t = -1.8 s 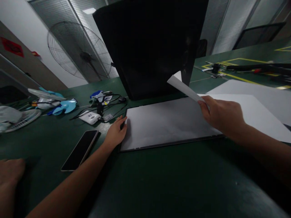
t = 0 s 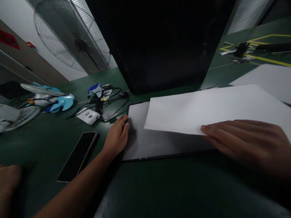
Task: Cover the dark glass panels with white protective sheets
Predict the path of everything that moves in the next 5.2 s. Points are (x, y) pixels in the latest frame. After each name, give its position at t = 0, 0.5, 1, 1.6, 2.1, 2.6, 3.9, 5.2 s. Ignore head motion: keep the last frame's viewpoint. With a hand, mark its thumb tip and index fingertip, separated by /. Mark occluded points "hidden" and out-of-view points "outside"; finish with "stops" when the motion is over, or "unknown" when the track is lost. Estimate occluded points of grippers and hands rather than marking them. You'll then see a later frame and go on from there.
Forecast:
bright white protective sheet: (221, 111) (186, 125) (184, 123) (182, 125) (180, 125) (180, 125) hidden hidden
translucent white protective sheet: (271, 82) (271, 82) (271, 82) (271, 82) outside outside (186, 126) (184, 125)
left hand: (127, 123)/(128, 117) (133, 128)/(128, 118) (135, 128)/(130, 118) (133, 126)/(131, 118) stops
right hand: (212, 140)/(205, 135) (200, 140)/(186, 127) (231, 99)/(228, 93) (247, 94)/(240, 88) (277, 88)/(277, 93) (209, 131)/(205, 129) (231, 109)/(240, 115) (278, 93)/(278, 90)

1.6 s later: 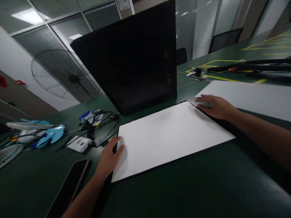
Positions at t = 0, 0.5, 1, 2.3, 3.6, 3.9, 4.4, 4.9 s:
translucent white protective sheet: (252, 97) (260, 102) (218, 123) (162, 136) (165, 136) (165, 136) hidden hidden
white protective sheet: hidden hidden (248, 95) (248, 95) (249, 97) (248, 106) (159, 135) (163, 138)
right hand: (199, 106)/(196, 101) (215, 99)/(219, 101) (175, 137)/(176, 136) (190, 117)/(200, 121) (218, 102)/(220, 99) (207, 104)/(209, 106) (166, 162)/(154, 140) (196, 106)/(199, 102)

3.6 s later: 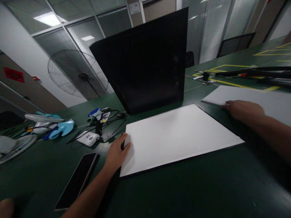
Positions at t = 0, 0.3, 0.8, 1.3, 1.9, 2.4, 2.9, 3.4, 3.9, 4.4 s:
white protective sheet: (259, 103) (258, 111) (171, 132) (171, 137) (172, 136) (172, 135) (171, 135) (171, 135) (171, 135) (168, 131)
left hand: (130, 143)/(129, 135) (129, 143)/(128, 135) (132, 142)/(128, 135) (132, 144)/(129, 135) (132, 144)/(129, 135) (132, 143)/(130, 135) (131, 144)/(129, 136) (131, 144)/(129, 135) (131, 144)/(129, 136) (122, 144)/(126, 135)
right hand: (226, 106)/(228, 104) (215, 107)/(217, 109) (174, 159)/(163, 138) (204, 109)/(206, 106) (205, 113)/(204, 107) (216, 139)/(199, 118) (212, 156)/(189, 134) (208, 158)/(186, 136) (207, 156)/(198, 153) (220, 148)/(207, 146)

